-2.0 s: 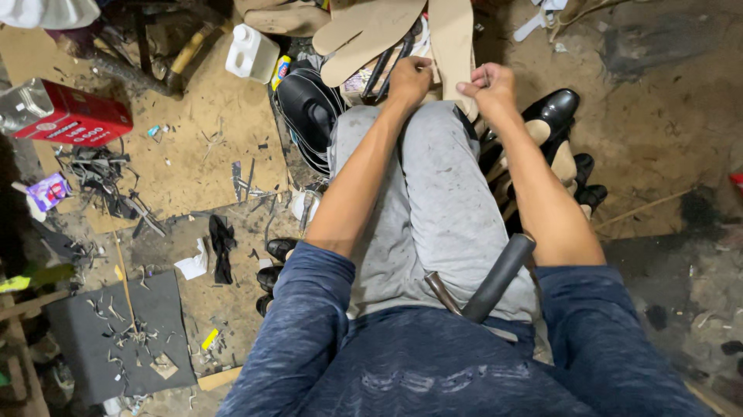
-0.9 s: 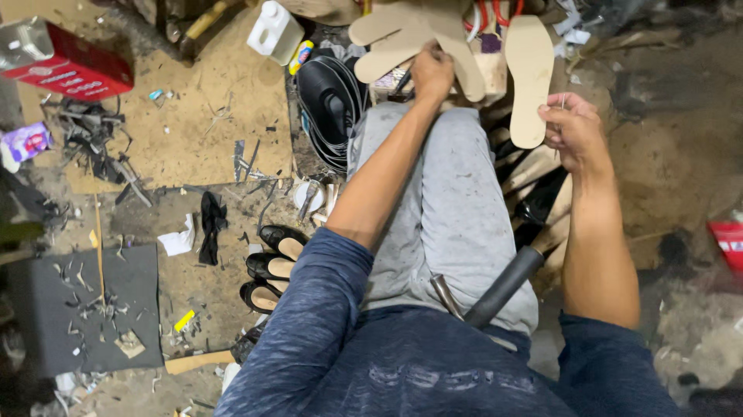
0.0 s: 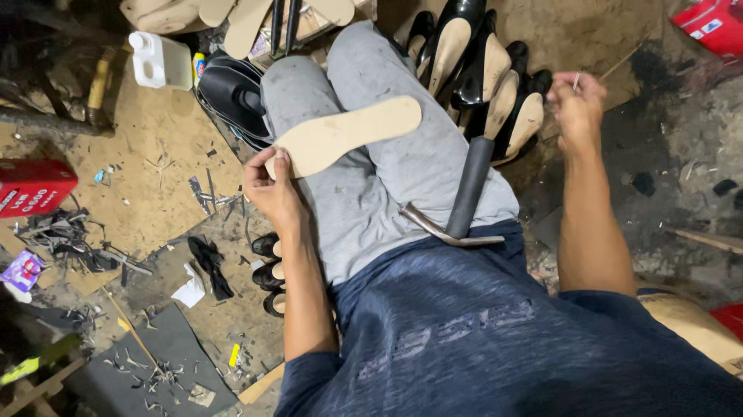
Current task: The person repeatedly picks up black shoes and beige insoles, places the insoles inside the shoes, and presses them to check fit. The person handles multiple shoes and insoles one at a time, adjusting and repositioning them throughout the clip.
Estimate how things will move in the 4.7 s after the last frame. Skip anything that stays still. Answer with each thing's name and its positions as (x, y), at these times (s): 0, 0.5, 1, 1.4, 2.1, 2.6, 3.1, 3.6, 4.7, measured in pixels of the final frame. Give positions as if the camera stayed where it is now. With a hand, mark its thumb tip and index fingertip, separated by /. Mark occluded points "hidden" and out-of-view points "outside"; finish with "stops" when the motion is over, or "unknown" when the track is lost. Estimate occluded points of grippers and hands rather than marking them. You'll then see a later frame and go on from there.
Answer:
beige insole: (345, 133) (359, 112) (359, 112) (359, 112) (351, 105) (380, 79) (395, 45) (403, 54) (325, 110)
glossy black shoe on a last: (525, 118) (525, 119) (524, 126) (546, 108) (230, 149) (248, 135) (293, 229) (336, 223) (228, 173)
left hand: (278, 152)/(270, 148) (274, 147)/(266, 134) (271, 171)/(259, 157) (308, 160)/(299, 144) (222, 124)/(195, 115) (208, 103)/(197, 87) (389, 205)/(374, 170) (429, 223)/(445, 207) (254, 88)/(231, 70)
right hand: (555, 79)/(553, 73) (522, 121)/(529, 125) (535, 121)/(539, 128) (575, 110)/(573, 127) (356, 120)/(344, 85) (384, 83)/(394, 54) (398, 8)/(401, 4) (403, 19)/(402, 15) (354, 106)/(362, 107)

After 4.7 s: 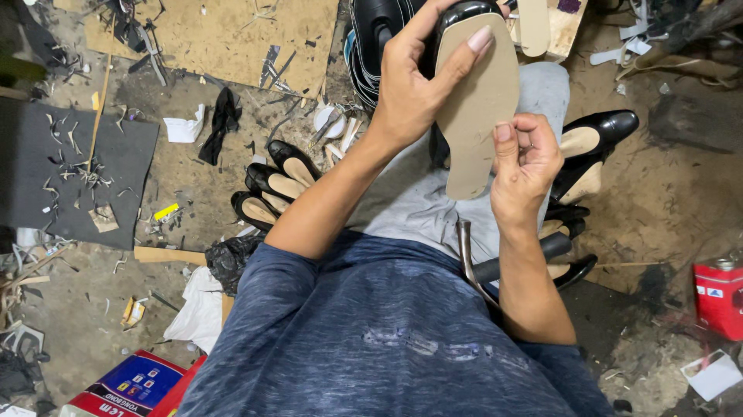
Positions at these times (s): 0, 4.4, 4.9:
beige insole: (477, 107) (499, 148) (485, 155)
glossy black shoe on a last: (455, 87) (491, 143) (476, 152)
left hand: (480, 44)/(475, 14) (537, 86)/(543, 64) (497, 120)/(516, 92)
right hand: (504, 125)/(505, 131) (456, 206)/(513, 141) (453, 201)/(512, 127)

